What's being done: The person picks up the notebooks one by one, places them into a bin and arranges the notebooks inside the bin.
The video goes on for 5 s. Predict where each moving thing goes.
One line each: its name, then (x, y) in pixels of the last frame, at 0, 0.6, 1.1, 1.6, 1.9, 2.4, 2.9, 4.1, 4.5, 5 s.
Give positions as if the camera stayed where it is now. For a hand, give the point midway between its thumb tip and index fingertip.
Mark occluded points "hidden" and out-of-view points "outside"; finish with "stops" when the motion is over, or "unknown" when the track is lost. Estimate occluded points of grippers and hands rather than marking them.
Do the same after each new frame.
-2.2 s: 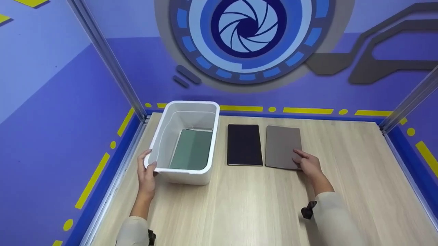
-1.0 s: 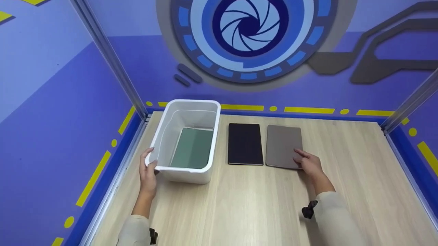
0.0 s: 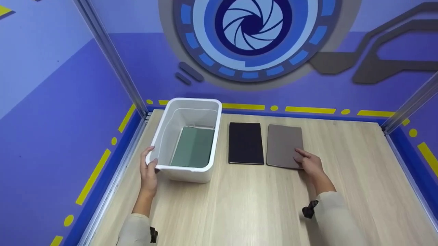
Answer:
grey-brown notebook: (285, 146) (285, 147) (287, 149) (287, 148) (287, 148) (288, 143) (289, 136) (277, 125) stops
right hand: (298, 155) (298, 156) (300, 157) (301, 156) (301, 155) (302, 152) (304, 146) (295, 136) stops

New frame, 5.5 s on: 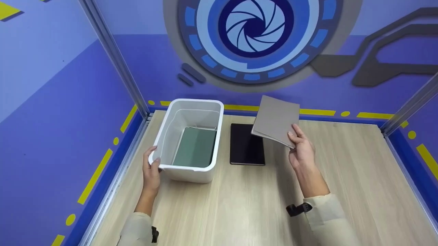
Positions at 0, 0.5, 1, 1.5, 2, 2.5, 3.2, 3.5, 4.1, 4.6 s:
grey-brown notebook: (276, 121) (267, 120) (251, 120) (232, 122) (216, 123) (206, 125) (197, 125) (195, 125) (193, 126) (192, 127)
right hand: (294, 132) (284, 130) (268, 130) (249, 130) (233, 130) (223, 131) (213, 131) (210, 130) (207, 130) (207, 130)

